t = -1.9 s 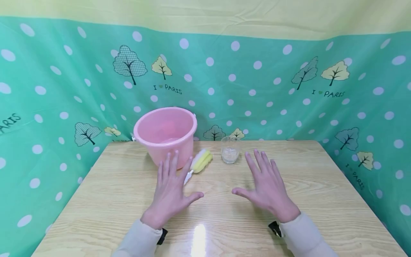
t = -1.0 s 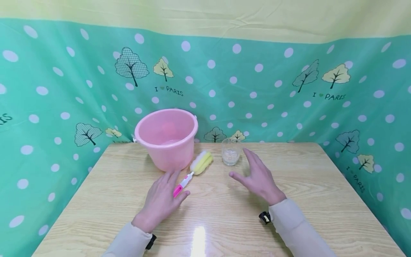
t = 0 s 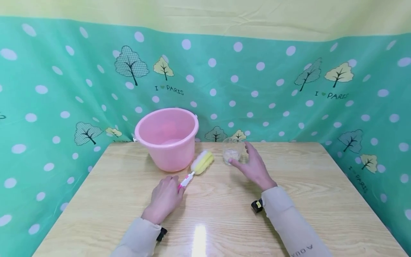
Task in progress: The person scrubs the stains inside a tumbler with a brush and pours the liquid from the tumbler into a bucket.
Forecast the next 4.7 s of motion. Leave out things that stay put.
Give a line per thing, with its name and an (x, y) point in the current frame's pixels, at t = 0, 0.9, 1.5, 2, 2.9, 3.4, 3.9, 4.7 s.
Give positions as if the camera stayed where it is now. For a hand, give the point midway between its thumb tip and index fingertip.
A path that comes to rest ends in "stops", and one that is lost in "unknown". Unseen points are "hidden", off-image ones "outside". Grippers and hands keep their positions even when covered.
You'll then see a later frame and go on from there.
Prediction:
sponge bottle brush with pink handle: (192, 174) (192, 174) (192, 174) (192, 174) (191, 171) (191, 168) (192, 165) (193, 162)
left hand: (178, 189) (177, 190) (180, 188) (179, 187) (176, 182) (177, 181) (178, 177) (180, 175)

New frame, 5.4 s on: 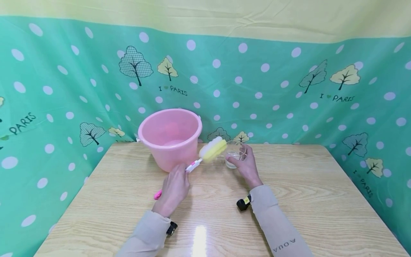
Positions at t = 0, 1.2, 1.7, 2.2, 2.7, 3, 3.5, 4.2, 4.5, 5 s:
sponge bottle brush with pink handle: (198, 161) (209, 156) (210, 154) (212, 151) (217, 148) (219, 146) (219, 142) (228, 143) stops
left hand: (185, 174) (195, 165) (194, 164) (197, 156) (204, 151) (206, 147) (207, 138) (223, 129) (224, 130) (225, 132)

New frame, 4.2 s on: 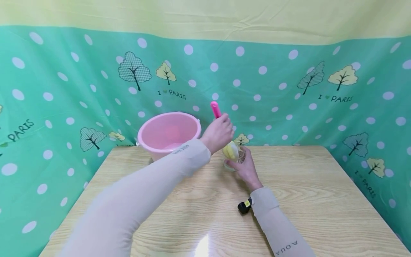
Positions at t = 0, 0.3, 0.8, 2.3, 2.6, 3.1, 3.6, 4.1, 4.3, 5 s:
sponge bottle brush with pink handle: (227, 146) (229, 148) (229, 148) (228, 151) (226, 152) (230, 153) (232, 153) (232, 152) (229, 152) (228, 152)
left hand: (222, 132) (223, 132) (224, 135) (224, 137) (224, 139) (227, 141) (231, 139) (229, 139) (226, 137) (223, 140)

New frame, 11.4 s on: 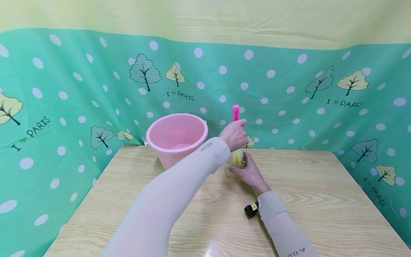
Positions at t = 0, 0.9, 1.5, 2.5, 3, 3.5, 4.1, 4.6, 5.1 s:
sponge bottle brush with pink handle: (236, 153) (232, 152) (235, 153) (236, 152) (232, 153) (231, 153) (234, 153) (231, 151) (227, 150)
left hand: (234, 140) (227, 141) (230, 143) (232, 138) (227, 139) (225, 142) (228, 143) (223, 143) (220, 146)

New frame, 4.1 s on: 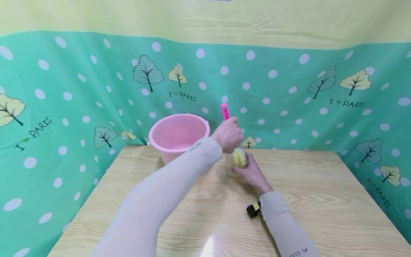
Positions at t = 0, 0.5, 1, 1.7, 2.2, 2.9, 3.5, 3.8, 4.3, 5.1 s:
sponge bottle brush with pink handle: (236, 153) (233, 151) (229, 150) (226, 158) (223, 159) (221, 159) (220, 159) (219, 158) (215, 159) (212, 161)
left hand: (230, 143) (225, 143) (222, 146) (218, 159) (216, 164) (213, 163) (211, 162) (210, 161) (207, 153) (203, 168)

